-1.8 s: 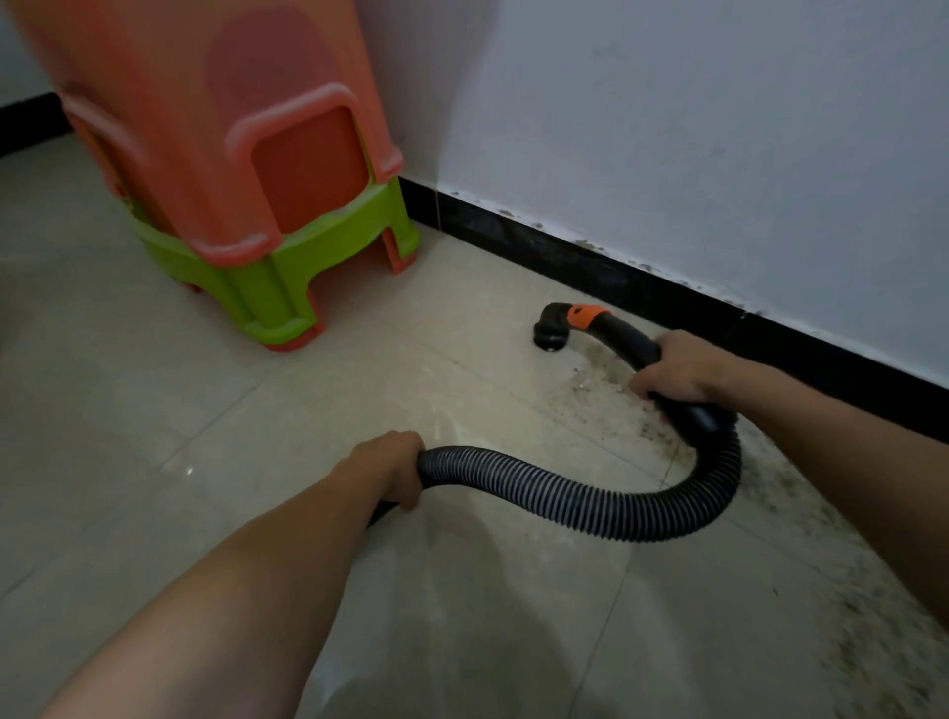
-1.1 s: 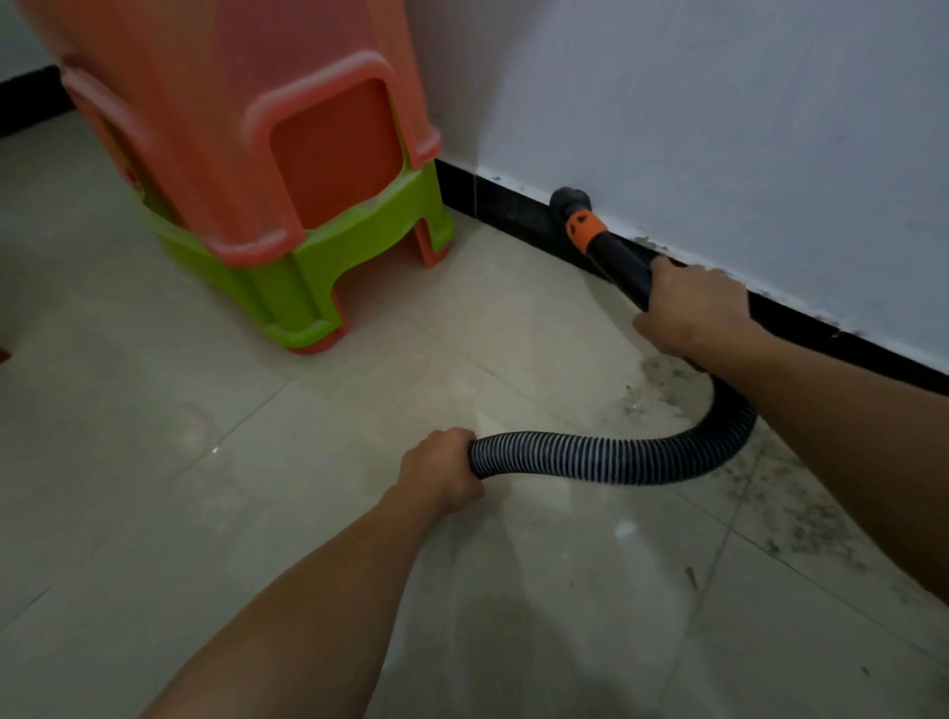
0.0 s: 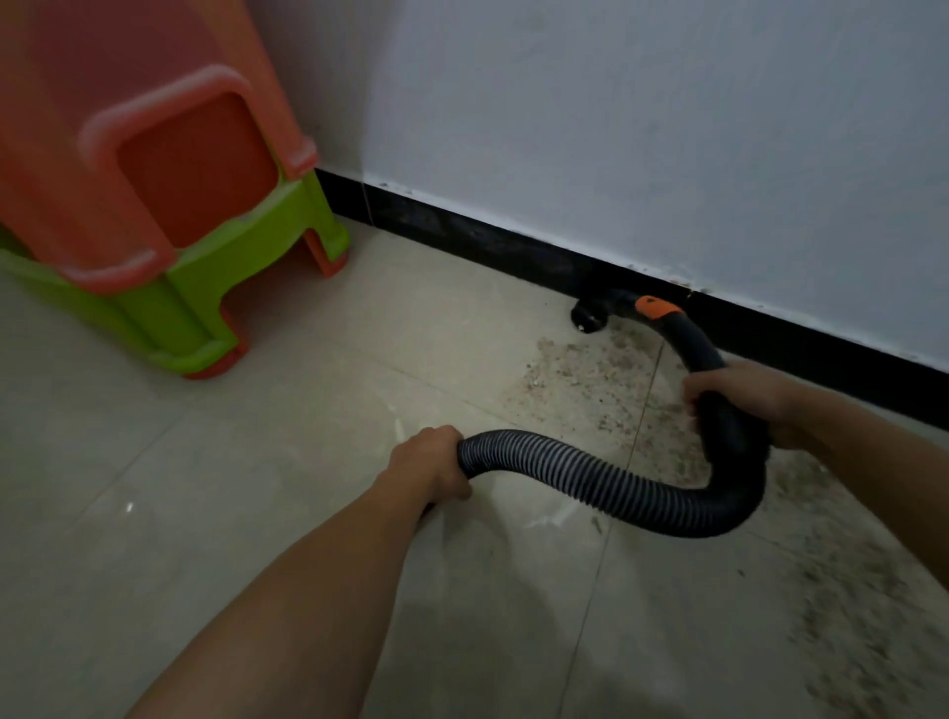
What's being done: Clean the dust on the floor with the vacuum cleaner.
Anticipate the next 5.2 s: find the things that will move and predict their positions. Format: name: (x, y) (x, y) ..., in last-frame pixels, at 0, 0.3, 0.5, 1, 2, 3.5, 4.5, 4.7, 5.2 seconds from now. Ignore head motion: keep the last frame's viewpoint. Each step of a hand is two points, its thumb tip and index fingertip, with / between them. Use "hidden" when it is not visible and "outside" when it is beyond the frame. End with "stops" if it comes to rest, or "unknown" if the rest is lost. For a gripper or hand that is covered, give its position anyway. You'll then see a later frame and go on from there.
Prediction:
black vacuum hose with orange-trimmed handle and nozzle: (700, 353) (703, 349) (667, 343) (552, 319) (603, 330) (892, 203) (641, 219) (614, 163) (615, 257)
left hand: (469, 492)/(463, 462) (472, 504)/(466, 469) (440, 512)/(436, 477) (433, 552)/(429, 510) (426, 541)/(427, 529) (438, 519)/(440, 458) (508, 79)/(482, 126) (601, 43)/(561, 112) (622, 128)/(591, 135)
right hand: (684, 407)/(685, 398) (689, 400)/(690, 397) (653, 389)/(655, 379) (556, 348)/(567, 325) (588, 369)/(605, 360) (857, 265)/(872, 258) (621, 237)/(663, 227) (594, 210)/(632, 204) (560, 469)/(632, 496)

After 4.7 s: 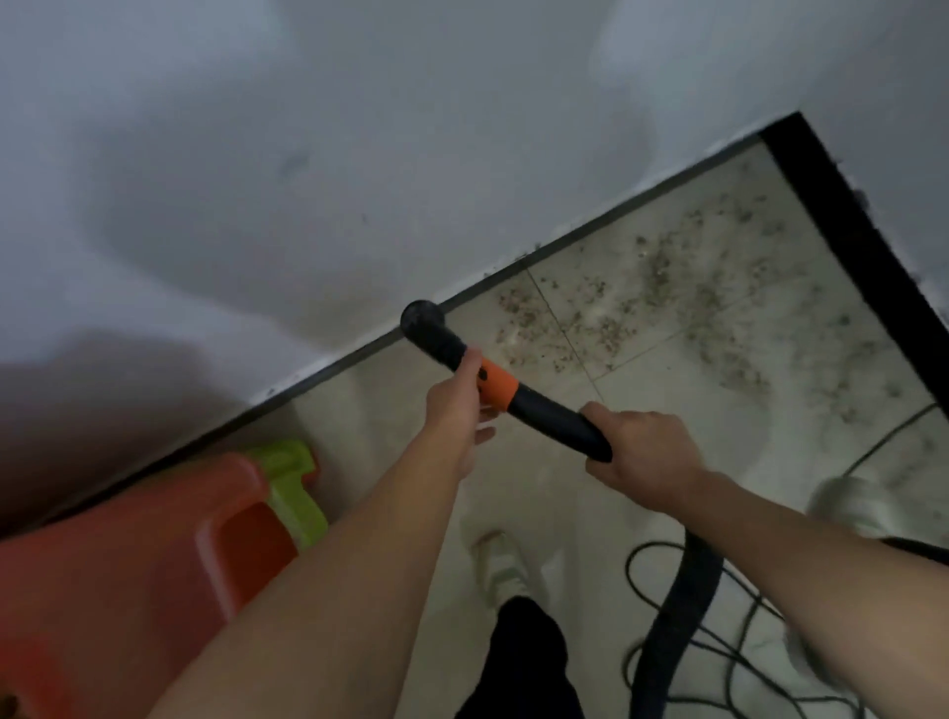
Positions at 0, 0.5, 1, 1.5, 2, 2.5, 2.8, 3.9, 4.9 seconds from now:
black vacuum hose with orange-trimmed handle and nozzle: (571, 428) (578, 420) (622, 458) (624, 427) (709, 501) (714, 506) (662, 484) (634, 412) (592, 366)
left hand: (476, 352)/(477, 381) (498, 338)/(476, 344) (559, 410)/(537, 411) (586, 374)/(577, 372) (530, 397)/(516, 404) (484, 440)/(471, 418) (483, 434)/(470, 406) (472, 420)/(465, 393) (472, 423)/(464, 401)
right hand: (586, 455)/(584, 423) (654, 525)/(677, 506) (772, 488)/(782, 452) (633, 454)/(643, 430) (731, 517)/(731, 518) (722, 531)/(725, 523) (664, 506)/(665, 491) (625, 432)/(632, 429) (582, 388)/(589, 383)

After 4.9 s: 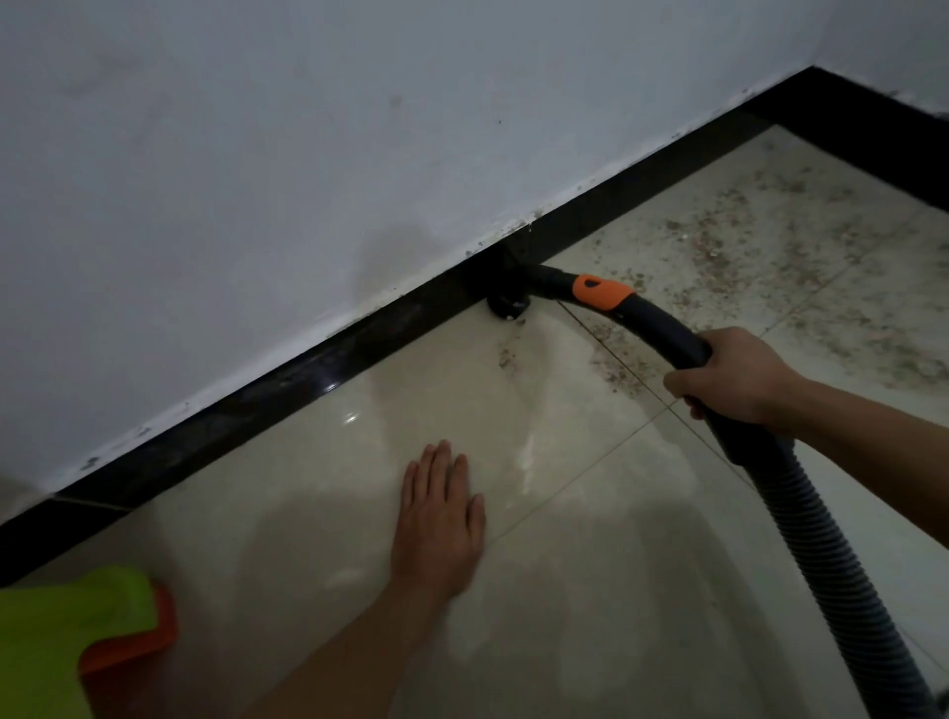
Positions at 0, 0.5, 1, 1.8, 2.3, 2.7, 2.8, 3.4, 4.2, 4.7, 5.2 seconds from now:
black vacuum hose with orange-trimmed handle and nozzle: (676, 342) (705, 386) (945, 542) (697, 340) (931, 492) (688, 350) (685, 331) outside outside (813, 403) (721, 296)
left hand: (476, 497)/(460, 465) (476, 498)/(458, 467) (478, 496)/(459, 471) (492, 460)/(474, 430) stops
right hand: (667, 387)/(678, 378) (695, 434)/(704, 422) (941, 600)/outside (677, 379)/(697, 371) (910, 549)/(927, 538) (672, 388)/(694, 376) (666, 365)/(690, 353) outside (937, 561)/outside (793, 445)/(816, 435) (693, 331)/(723, 324)

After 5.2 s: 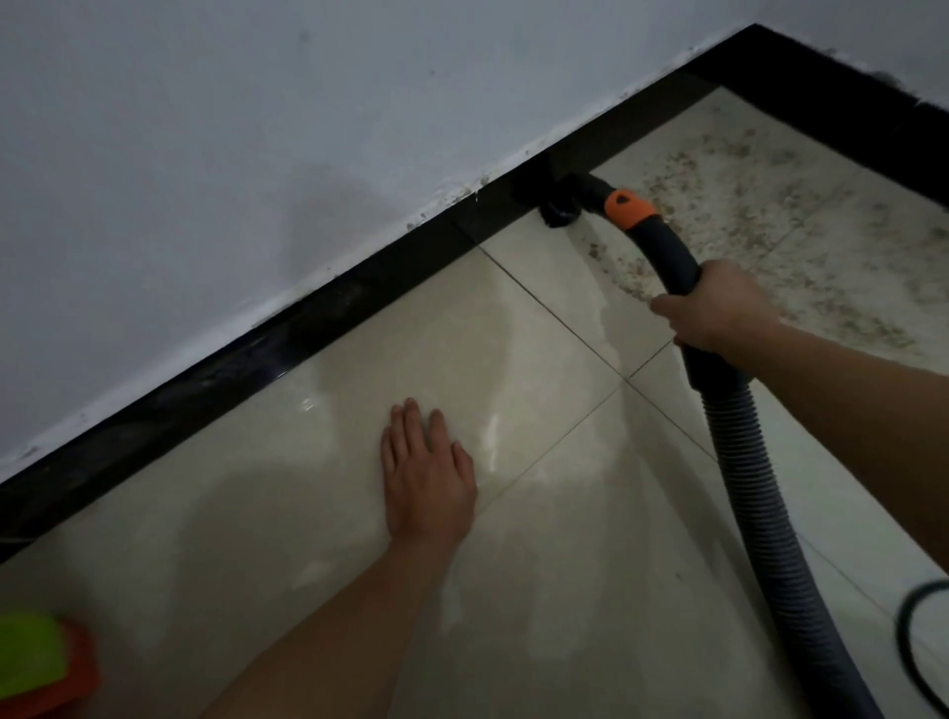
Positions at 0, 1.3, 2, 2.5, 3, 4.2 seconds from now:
black vacuum hose with orange-trimmed handle and nozzle: (675, 264) (751, 334) (702, 267) (621, 352) (728, 350) (876, 383)
left hand: (451, 445)/(429, 421) (450, 450)/(427, 421) (451, 451)/(430, 422) (454, 449)/(432, 421) (454, 453)/(434, 428) (541, 318)/(511, 295)
right hand: (648, 303)/(678, 294) (730, 379)/(752, 369) (679, 307)/(700, 302) (607, 393)/(622, 380) (715, 401)/(729, 383) (852, 420)/(880, 410)

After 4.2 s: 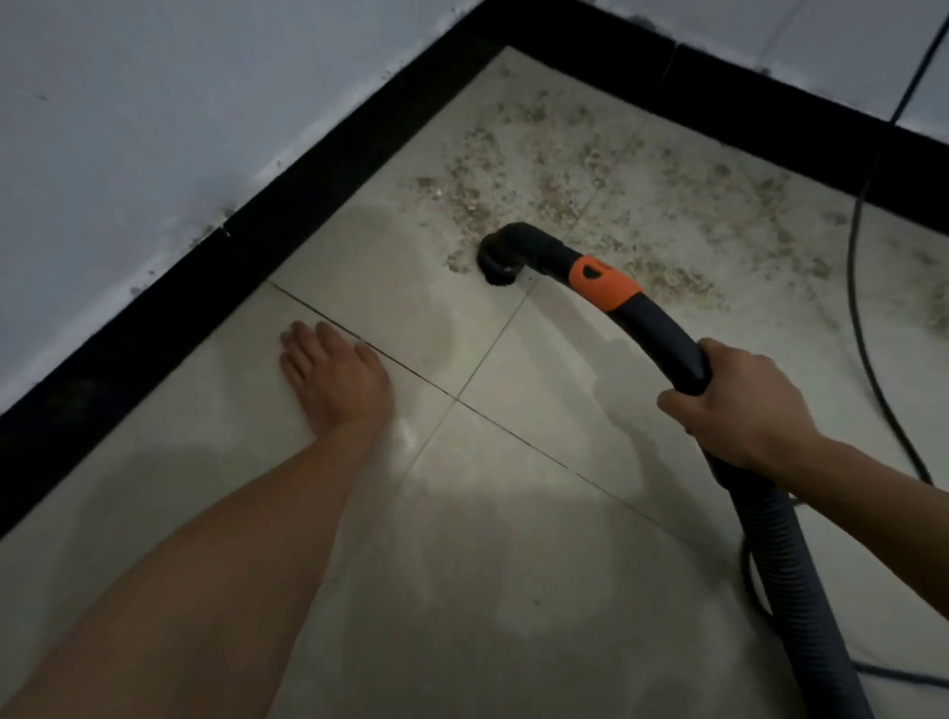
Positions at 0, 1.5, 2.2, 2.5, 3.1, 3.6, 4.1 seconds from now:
black vacuum hose with orange-trimmed handle and nozzle: (675, 353) (566, 229) (595, 276) (678, 312) (561, 173) (577, 228) (525, 265)
left hand: (354, 350)/(316, 331) (354, 346)/(319, 329) (363, 351)/(338, 331) (399, 323)/(369, 298) (390, 311)/(368, 300) (381, 318)/(363, 297) (329, 361)/(308, 340)
right hand: (662, 395)/(682, 379) (564, 272)/(572, 263) (594, 320)/(602, 299) (679, 360)/(690, 337) (551, 215)/(562, 215) (568, 270)/(581, 257) (526, 306)/(535, 287)

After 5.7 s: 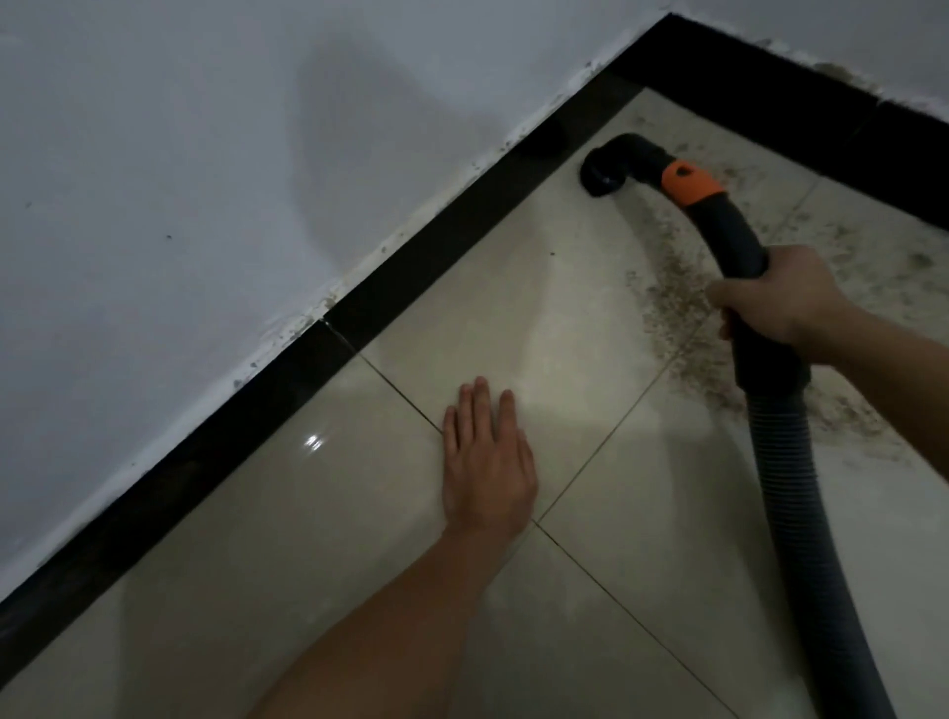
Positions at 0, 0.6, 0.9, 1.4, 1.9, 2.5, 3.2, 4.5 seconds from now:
black vacuum hose with orange-trimmed handle and nozzle: (735, 248) (753, 375) (715, 246) (722, 291) outside outside outside (754, 181)
left hand: (516, 431)/(501, 391) (514, 432)/(501, 391) (516, 431)/(500, 390) (517, 434)/(503, 397) (518, 433)/(504, 391) (529, 437)/(506, 393) (564, 437)/(547, 395) (567, 406)/(543, 365)
right hand: (708, 297)/(730, 298) (730, 426)/(747, 421) (687, 292)/(706, 290) (704, 343)/(719, 344) outside outside outside (722, 230)/(741, 226)

